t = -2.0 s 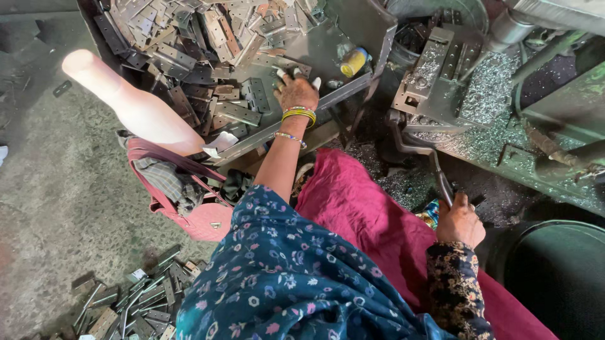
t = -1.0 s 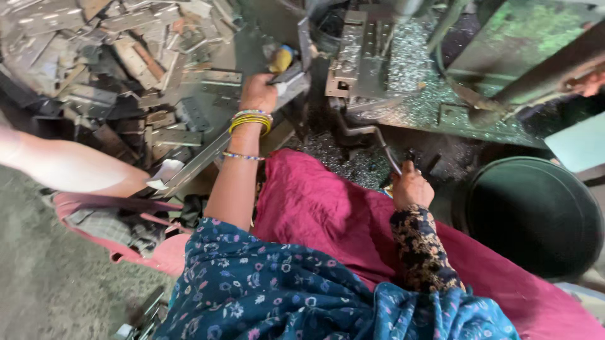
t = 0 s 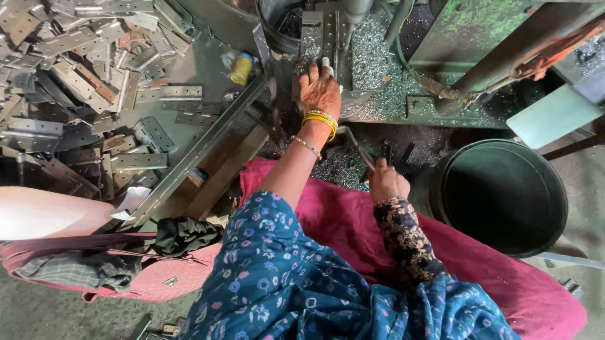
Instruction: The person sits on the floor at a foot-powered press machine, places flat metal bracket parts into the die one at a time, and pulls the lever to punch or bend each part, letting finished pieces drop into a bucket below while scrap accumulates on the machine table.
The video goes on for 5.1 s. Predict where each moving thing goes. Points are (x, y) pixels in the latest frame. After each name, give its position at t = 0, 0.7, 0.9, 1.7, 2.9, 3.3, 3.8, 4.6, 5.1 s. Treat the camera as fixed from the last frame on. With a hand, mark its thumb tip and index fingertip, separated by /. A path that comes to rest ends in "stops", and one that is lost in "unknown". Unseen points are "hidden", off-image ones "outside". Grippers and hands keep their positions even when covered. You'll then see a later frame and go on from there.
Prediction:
steel hinge: (335, 40) (335, 42) (334, 42) (335, 36) (339, 52) (338, 67) (339, 64) (338, 55) (335, 47)
left hand: (339, 88)/(327, 73) (336, 67)/(330, 53) (334, 69)/(328, 55) (334, 60)/(330, 52) (353, 69)/(346, 64) (346, 88)/(330, 68) (336, 84)/(330, 71) (332, 74)/(328, 63) (330, 70)/(329, 60)
right hand: (370, 172)/(381, 167) (368, 172)/(379, 165) (369, 169)/(381, 163) (366, 174)/(376, 169) (370, 162)/(381, 155) (373, 158)/(383, 155) (373, 164)/(384, 160) (367, 171)/(378, 164) (369, 168)/(378, 164)

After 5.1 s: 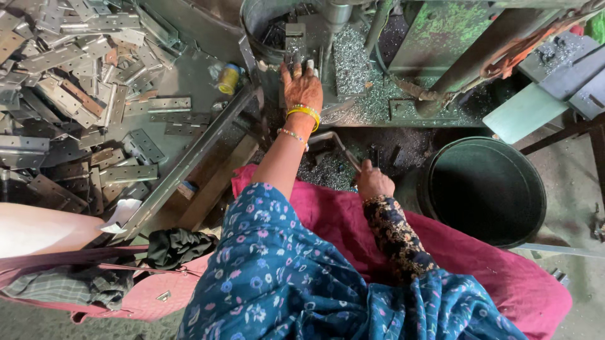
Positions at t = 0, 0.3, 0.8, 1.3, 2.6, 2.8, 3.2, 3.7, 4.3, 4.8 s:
steel hinge: (318, 57) (315, 49) (315, 44) hidden hidden hidden hidden hidden hidden hidden
shiny steel hinge: (160, 105) (160, 105) (160, 105) (152, 100) (321, 52) (319, 53) (318, 48) (320, 52) (318, 49) (319, 44)
left hand: (315, 79)/(313, 69) (312, 70)/(308, 68) (317, 71)/(315, 62) (188, 109)/(179, 91) (328, 93)/(316, 84) (333, 107)/(320, 104) (330, 90)/(312, 78) (320, 79)/(313, 66) (318, 70)/(313, 58) (318, 63)/(314, 52)
right hand: (357, 171)/(366, 167) (352, 178)/(362, 171) (355, 182)/(364, 176) (365, 170)/(375, 162) (357, 173)/(366, 165) (360, 167)/(366, 162) (356, 184)/(364, 178) (357, 179)/(363, 169) (364, 173)/(370, 170) (363, 169)/(370, 166)

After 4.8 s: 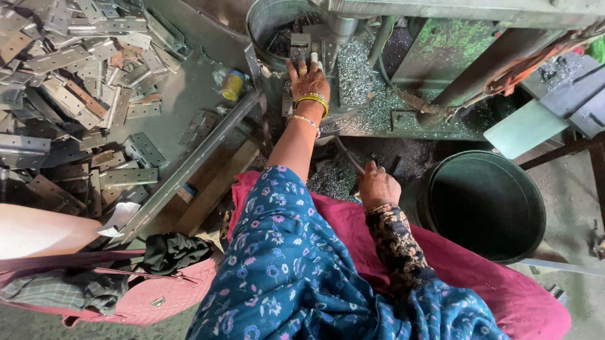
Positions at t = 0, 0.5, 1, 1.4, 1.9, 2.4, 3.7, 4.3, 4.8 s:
shiny steel hinge: (323, 55) (324, 76) (329, 74) (324, 85) (322, 77) (321, 67) hidden hidden hidden
dark steel hinge: (199, 127) (199, 127) (199, 127) (199, 127) (199, 127) (199, 127) (185, 113) (274, 78) (323, 60)
left hand: (321, 73)/(318, 62) (330, 100)/(318, 79) (340, 88)/(337, 93) (327, 104)/(320, 98) (329, 104)/(319, 91) (321, 89)/(317, 80) (200, 122)/(177, 109) (273, 95)/(280, 85) (323, 102)/(320, 97)
right hand: (363, 178)/(370, 176) (359, 174)/(368, 170) (358, 174)/(369, 169) (351, 172)/(364, 170) (349, 171)/(363, 177) (350, 171)/(366, 176) (353, 171)/(372, 175) (347, 173)/(360, 174) (351, 166)/(368, 169)

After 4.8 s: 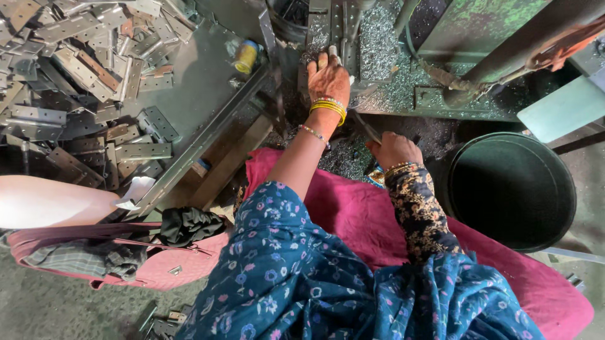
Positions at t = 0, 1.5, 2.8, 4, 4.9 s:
bent metal lever handle: (364, 125) (357, 139) (362, 126) stops
dark steel hinge: (344, 26) (345, 22) (354, 38) (344, 53) (343, 37)
left hand: (342, 74)/(338, 70) (344, 41)/(338, 27) (353, 65)/(355, 48) (344, 82)/(338, 78) (344, 64)/(339, 65)
right hand: (368, 145)/(386, 148) (361, 158)/(376, 162) (363, 145)/(377, 139) (363, 147)/(377, 149) (365, 148)/(380, 150)

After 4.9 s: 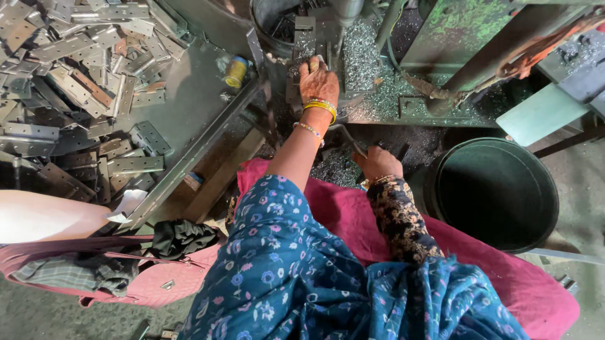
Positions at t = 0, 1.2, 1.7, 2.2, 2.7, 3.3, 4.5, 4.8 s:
bent metal lever handle: (350, 139) (349, 141) (351, 143) (357, 130) (356, 126) (355, 130) stops
dark steel hinge: (328, 53) (326, 41) (327, 34) hidden hidden hidden hidden hidden
grey steel hinge: (150, 139) (150, 139) (150, 139) (145, 138) (185, 115) (181, 107) (161, 118) (161, 118)
pale steel hinge: (135, 165) (135, 165) (135, 165) (128, 168) (177, 127) (176, 116) (354, 144) (345, 107)
left hand: (330, 78)/(326, 78) (328, 60)/(320, 52) (329, 60)/(323, 52) (157, 149)/(131, 150) (185, 111)/(182, 107) (192, 97)/(189, 104) (355, 145)/(356, 136) (337, 95)/(335, 90)
right hand: (355, 157)/(370, 159) (353, 159)/(369, 160) (354, 164)/(367, 166) (373, 156)/(385, 149) (374, 155)/(387, 148) (373, 159)/(385, 154) (358, 163)/(358, 141) (367, 136)/(385, 107)

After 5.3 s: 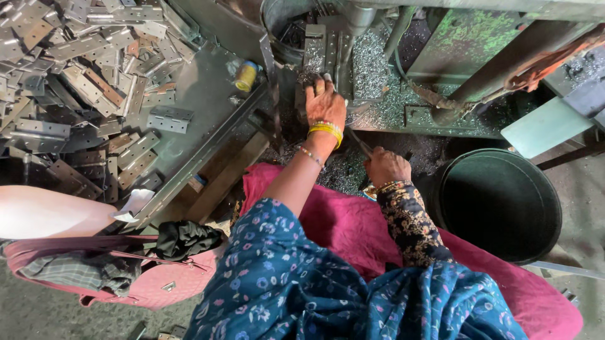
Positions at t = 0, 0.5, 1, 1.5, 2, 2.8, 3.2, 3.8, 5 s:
bent metal lever handle: (358, 141) (355, 144) (356, 143) (355, 148) (352, 154) (351, 145) (353, 143) (350, 154) (350, 151)
left hand: (343, 103)/(334, 98) (336, 90)/(330, 79) (333, 76)/(330, 70) (335, 78)/(328, 68) (333, 78)/(330, 69) (341, 95)/(330, 74) (346, 76)/(344, 71) (339, 90)/(327, 75) (330, 76)/(328, 69)
right hand: (365, 161)/(378, 159) (361, 166)/(375, 168) (361, 166)/(376, 169) (357, 169)/(372, 172) (355, 175)/(368, 180) (357, 164)/(372, 161) (358, 163)/(371, 158) (354, 173)/(366, 174) (354, 171)/(366, 173)

